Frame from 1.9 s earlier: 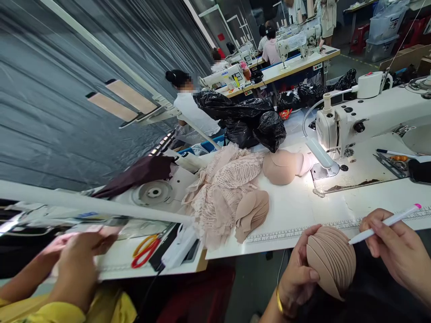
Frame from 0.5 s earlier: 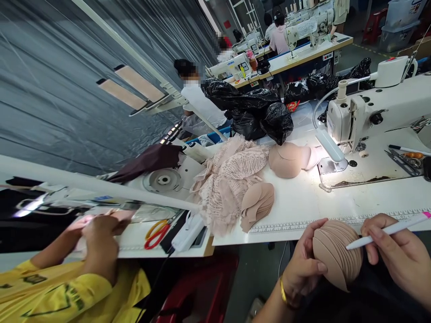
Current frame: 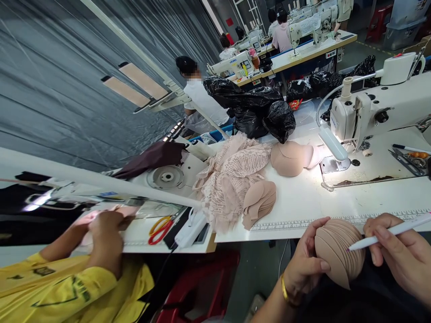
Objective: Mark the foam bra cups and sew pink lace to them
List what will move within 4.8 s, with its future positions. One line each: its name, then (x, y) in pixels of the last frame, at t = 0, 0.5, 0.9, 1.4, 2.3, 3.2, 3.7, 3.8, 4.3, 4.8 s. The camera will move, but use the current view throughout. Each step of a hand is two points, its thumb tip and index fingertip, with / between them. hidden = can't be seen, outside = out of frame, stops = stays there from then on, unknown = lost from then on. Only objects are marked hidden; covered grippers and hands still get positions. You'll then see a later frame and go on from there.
stack of beige foam bra cup pieces: (339, 250) (340, 249) (340, 249) (337, 245) (323, 231) (326, 242) stops
white marking pen with pink end: (392, 231) (388, 234) (390, 236) (380, 235) (391, 212) (384, 204) (376, 211) (382, 209) (376, 220) (379, 220)
left hand: (331, 273)/(327, 222) (334, 274)/(329, 221) (335, 272)/(329, 221) (337, 276)/(326, 210) (315, 253)/(321, 207) (322, 270)/(333, 223) (323, 272)/(334, 218) (324, 271)/(332, 217) (325, 271)/(328, 219) (327, 271)/(329, 219)
right hand: (375, 228)/(370, 249) (372, 231)/(366, 248) (374, 231)/(364, 245) (354, 246)/(345, 216) (379, 209)/(366, 204) (370, 199)/(364, 213) (367, 205)/(362, 221) (369, 207)/(363, 223) (363, 214)/(360, 232) (363, 218)/(358, 236)

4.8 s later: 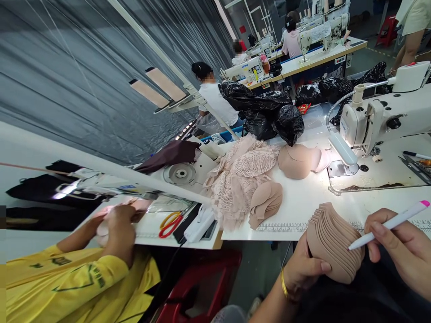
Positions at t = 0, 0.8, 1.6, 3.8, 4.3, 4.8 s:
stack of beige foam bra cup pieces: (335, 244) (335, 243) (336, 242) (275, 134) stops
stack of beige foam bra cup pieces: (266, 203) (266, 203) (266, 203) (266, 203) (266, 203) (297, 215)
white marking pen with pink end: (389, 225) (385, 230) (388, 234) hidden hidden hidden
left hand: (334, 274)/(336, 223) (335, 273)/(334, 222) (337, 271)/(335, 220) (273, 122)/(269, 120) (273, 183)/(264, 161) (293, 234)/(290, 202)
right hand: (372, 223)/(367, 241) (369, 227)/(364, 245) (370, 232)/(365, 248) unknown

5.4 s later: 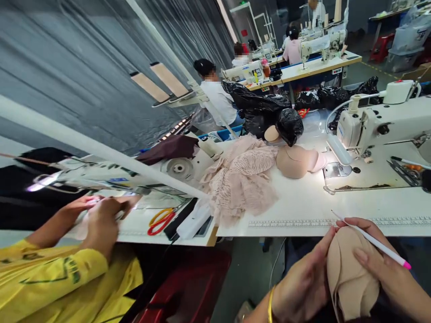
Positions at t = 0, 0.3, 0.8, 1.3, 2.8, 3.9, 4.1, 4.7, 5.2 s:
stack of beige foam bra cup pieces: (352, 274) (351, 288) (351, 275) (353, 293) (345, 305) (339, 297) (333, 286) (342, 303) (352, 312)
white marking pen with pink end: (374, 240) (369, 249) (373, 242) (365, 248) (365, 270) (390, 288) (378, 318) (399, 295) (386, 293)
left hand: (324, 254)/(340, 227) (334, 278)/(342, 240) (334, 256)/(344, 235) (336, 267)/(339, 249) (319, 252)/(338, 260) (315, 257)/(325, 253) (309, 250)/(324, 248) (316, 252)/(334, 263) (325, 277)/(342, 263)
right hand: (353, 242)/(346, 222) (358, 256)/(345, 233) (360, 237)/(352, 220) (347, 245)/(340, 235) (349, 265)/(342, 253) (356, 270)/(351, 266) (350, 304)/(349, 301) (365, 287)/(358, 267) (371, 289)/(355, 264)

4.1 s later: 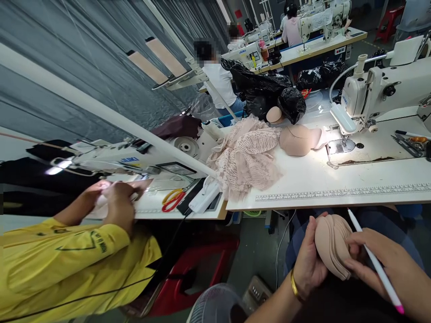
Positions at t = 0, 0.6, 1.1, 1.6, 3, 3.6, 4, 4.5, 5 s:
stack of beige foam bra cup pieces: (334, 245) (342, 259) (352, 263) (346, 258) (327, 233) stops
white marking pen with pink end: (374, 262) (395, 245) (382, 244) (393, 236) hidden (391, 212) (389, 213) (383, 219) (383, 222)
left hand: (311, 215)/(326, 216) (318, 218)/(335, 227) (326, 235)/(343, 226) (322, 234)/(334, 221) (308, 226)/(309, 202) (307, 226)/(309, 203) (308, 225)/(311, 203) stops
right hand: (350, 254)/(349, 251) (363, 242)/(358, 226) (369, 242)/(355, 224) (368, 235)/(360, 218) unknown

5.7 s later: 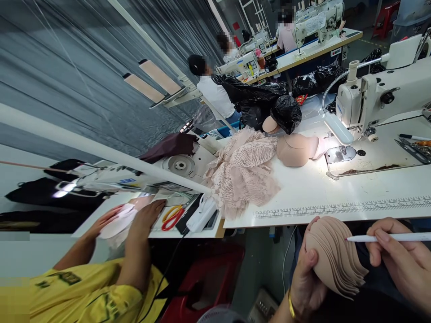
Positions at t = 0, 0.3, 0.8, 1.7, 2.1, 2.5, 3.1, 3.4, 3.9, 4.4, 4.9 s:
white marking pen with pink end: (393, 238) (393, 239) (386, 246) (387, 250) (386, 250) (380, 279) (384, 253) (386, 253) (385, 252) (383, 258) (382, 256)
left hand: (313, 251)/(316, 219) (312, 248)/(314, 219) (309, 245)/(322, 221) (311, 243)/(327, 223) (311, 243)/(332, 227) (312, 244)/(320, 222) stops
right hand: (376, 230)/(368, 242) (378, 232)/(369, 244) (371, 240)/(362, 249) (372, 242)/(363, 250) (374, 246)/(364, 248) (367, 277)/(356, 274) (371, 247)/(361, 249) (375, 247)/(363, 253) (375, 247)/(362, 257) (373, 254)/(360, 261) (372, 252)/(360, 261)

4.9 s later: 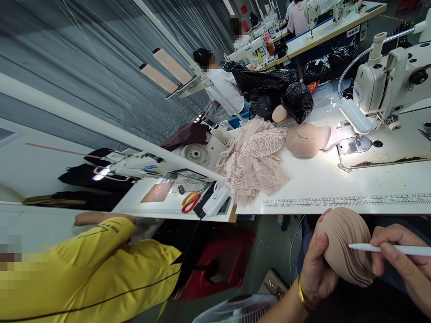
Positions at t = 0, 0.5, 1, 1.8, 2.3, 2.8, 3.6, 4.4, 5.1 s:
stack of beige foam bra cup pieces: (347, 246) (346, 246) (347, 250) (349, 211) (337, 230) (335, 232) (331, 236) stops
white marking pen with pink end: (395, 249) (393, 254) (396, 256) (403, 228) (418, 221) (387, 210) (396, 216) (391, 218) (389, 226)
right hand: (384, 245)/(371, 253) (383, 253)/(368, 258) (391, 253)/(373, 245) (356, 246)/(364, 193) (397, 217)/(385, 199) (379, 206)/(364, 215) (387, 212)/(369, 222) (381, 216)/(363, 223) (378, 226)/(361, 231)

